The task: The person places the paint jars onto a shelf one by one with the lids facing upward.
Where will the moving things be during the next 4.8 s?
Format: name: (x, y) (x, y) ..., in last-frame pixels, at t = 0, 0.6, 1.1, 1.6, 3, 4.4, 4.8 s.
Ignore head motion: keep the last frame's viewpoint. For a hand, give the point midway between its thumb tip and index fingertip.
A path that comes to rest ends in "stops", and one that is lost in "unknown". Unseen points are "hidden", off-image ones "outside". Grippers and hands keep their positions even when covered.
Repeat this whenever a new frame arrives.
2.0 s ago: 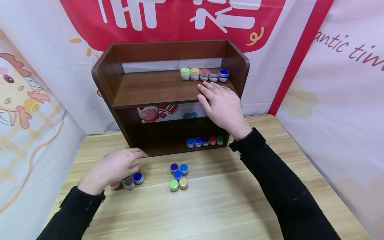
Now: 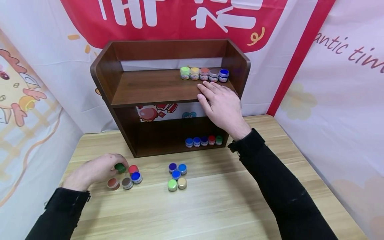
dark green-lidded paint jar: (120, 169) (121, 166) (120, 166) (121, 167) (126, 161) (164, 150) (171, 147)
left hand: (120, 171) (124, 167) (120, 167) (122, 169) (129, 163) (164, 149) (171, 147)

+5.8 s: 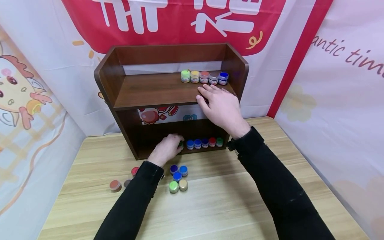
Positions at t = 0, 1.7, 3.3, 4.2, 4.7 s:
red-lidded paint jar: (134, 171) hidden (136, 171) (145, 158) (149, 157)
left hand: (180, 144) (158, 148) (136, 174) (145, 158) (147, 157)

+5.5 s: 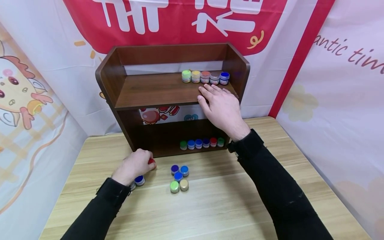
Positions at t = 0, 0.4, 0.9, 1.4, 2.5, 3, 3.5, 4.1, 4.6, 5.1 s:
red-lidded paint jar: (151, 163) (151, 163) (151, 164) (152, 163) (153, 165) (154, 162) (161, 154) (169, 148) stops
left hand: (152, 164) (154, 165) (153, 169) (154, 166) (155, 167) (156, 165) (163, 157) (169, 150) stops

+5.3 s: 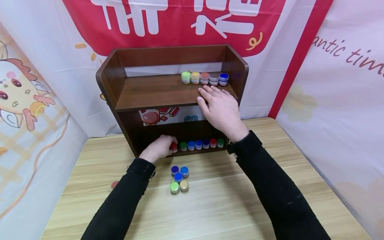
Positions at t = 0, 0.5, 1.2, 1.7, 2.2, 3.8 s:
blue-lidded paint jar: (140, 180) (140, 180) (140, 180) (140, 180) (140, 180) (148, 171)
left hand: (173, 148) (175, 147) (162, 151) (152, 162) (144, 173) (151, 173)

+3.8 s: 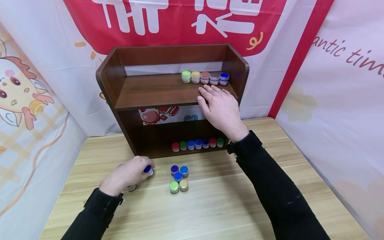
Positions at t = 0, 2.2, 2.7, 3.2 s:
blue-lidded paint jar: (148, 171) (166, 148) stops
left hand: (151, 172) (165, 148) stops

